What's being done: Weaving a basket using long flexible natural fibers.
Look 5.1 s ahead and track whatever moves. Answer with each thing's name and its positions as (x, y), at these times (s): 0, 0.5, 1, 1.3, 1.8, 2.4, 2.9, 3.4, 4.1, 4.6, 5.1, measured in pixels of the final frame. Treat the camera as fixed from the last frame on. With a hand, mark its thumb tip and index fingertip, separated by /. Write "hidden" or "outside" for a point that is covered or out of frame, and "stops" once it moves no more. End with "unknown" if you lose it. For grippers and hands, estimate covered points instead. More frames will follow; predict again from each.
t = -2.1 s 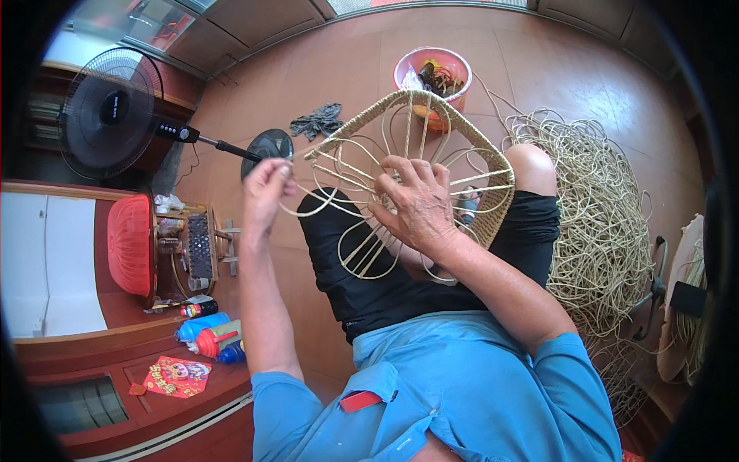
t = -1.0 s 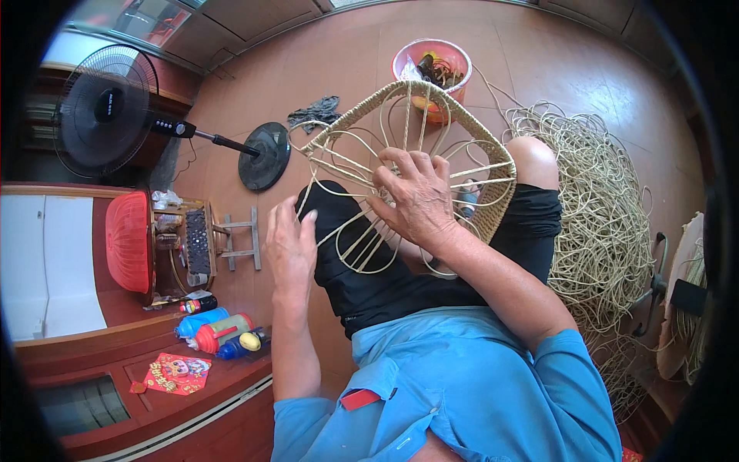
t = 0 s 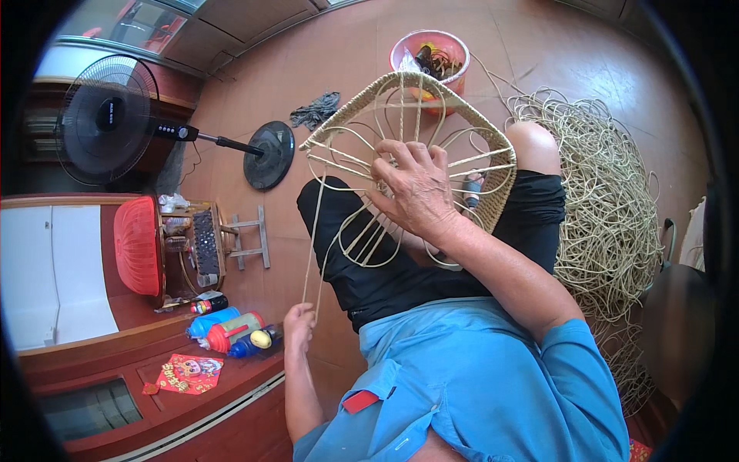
long fiber weaving strand: (308, 277) (318, 337) (357, 215) (353, 214) (331, 231) (328, 226) (323, 224) (322, 227) (325, 225) (323, 224) (326, 234)
left hand: (308, 310)/(306, 308) (275, 324)/(266, 321) (361, 221)/(359, 209) (366, 225)/(363, 216) (402, 259)/(405, 244) (366, 252)/(368, 243) (370, 245)/(367, 241) (436, 233)/(432, 235) (397, 256)/(394, 250) (412, 246)/(406, 249) (450, 230)/(445, 228)
right hand: (374, 192)/(383, 176) (378, 192)/(383, 174) (381, 189)/(386, 174) (383, 189)/(386, 173) (400, 207)/(375, 167) (392, 204)/(374, 165) (390, 205)/(374, 164) (406, 201)/(377, 168) (411, 205)/(376, 167) (421, 189)/(382, 165) (407, 178)/(368, 167)

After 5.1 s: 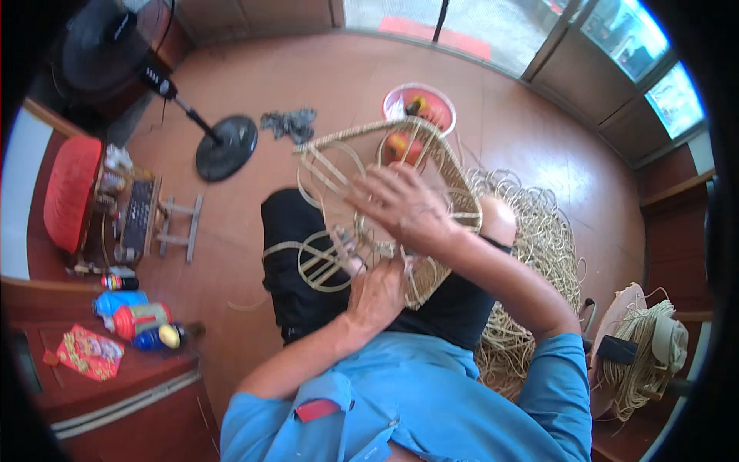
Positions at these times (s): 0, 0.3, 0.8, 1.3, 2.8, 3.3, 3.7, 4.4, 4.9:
partly woven basket frame: (389, 214) (386, 211) (415, 150) (438, 132) (372, 200) (376, 219) (380, 214) stops
long fiber weaving strand: (281, 246) (284, 245) (318, 216) (232, 184) (328, 147) (348, 171) (336, 167) (390, 140) (407, 144)
left hand: (403, 272)/(398, 270) (401, 270)/(395, 271) (356, 248)/(351, 220) (188, 254)/(167, 246) (294, 151)/(296, 125) (323, 161)/(330, 142) (319, 137)/(328, 133) (377, 86)/(372, 87) (386, 150)/(379, 109)
right hand: (379, 215)/(349, 194) (363, 202)/(336, 194) (421, 124)/(407, 77) (455, 113)/(463, 66) (389, 219)/(396, 204) (392, 243)/(392, 232) (421, 249)/(426, 221) (390, 229)/(406, 184) (400, 220)/(400, 184)

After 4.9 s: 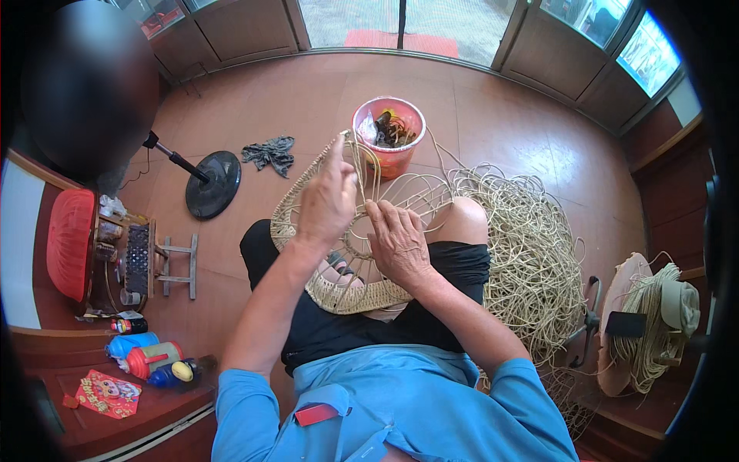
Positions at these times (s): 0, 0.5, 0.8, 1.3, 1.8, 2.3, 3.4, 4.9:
long fiber weaving strand: (369, 162) (368, 160) (345, 197) (321, 157) (343, 197) (323, 234) (321, 215) (315, 248)
left hand: (350, 172)/(337, 133) (364, 190)/(342, 144) (329, 215)/(319, 177) (305, 160)/(303, 162) (336, 197)/(324, 195) (306, 246)/(301, 238) (302, 233)/(310, 224) (302, 265)/(292, 256)
right hand: (377, 235)/(371, 201) (377, 233)/(371, 203) (373, 232)/(358, 204) (372, 238)/(351, 206) (370, 237)/(352, 209) (343, 230)/(352, 217) (342, 225)/(354, 214) (344, 236)/(350, 211)

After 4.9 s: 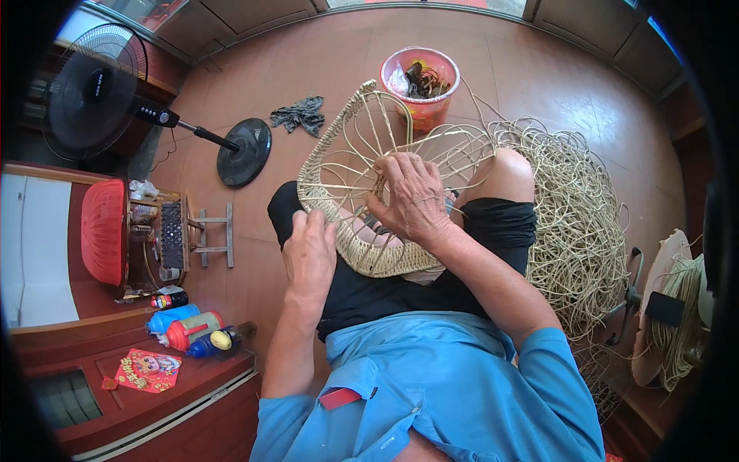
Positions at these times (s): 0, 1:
long fiber weaving strand: (346, 208) (302, 251)
left hand: (334, 226)/(323, 217) (287, 303)/(290, 305)

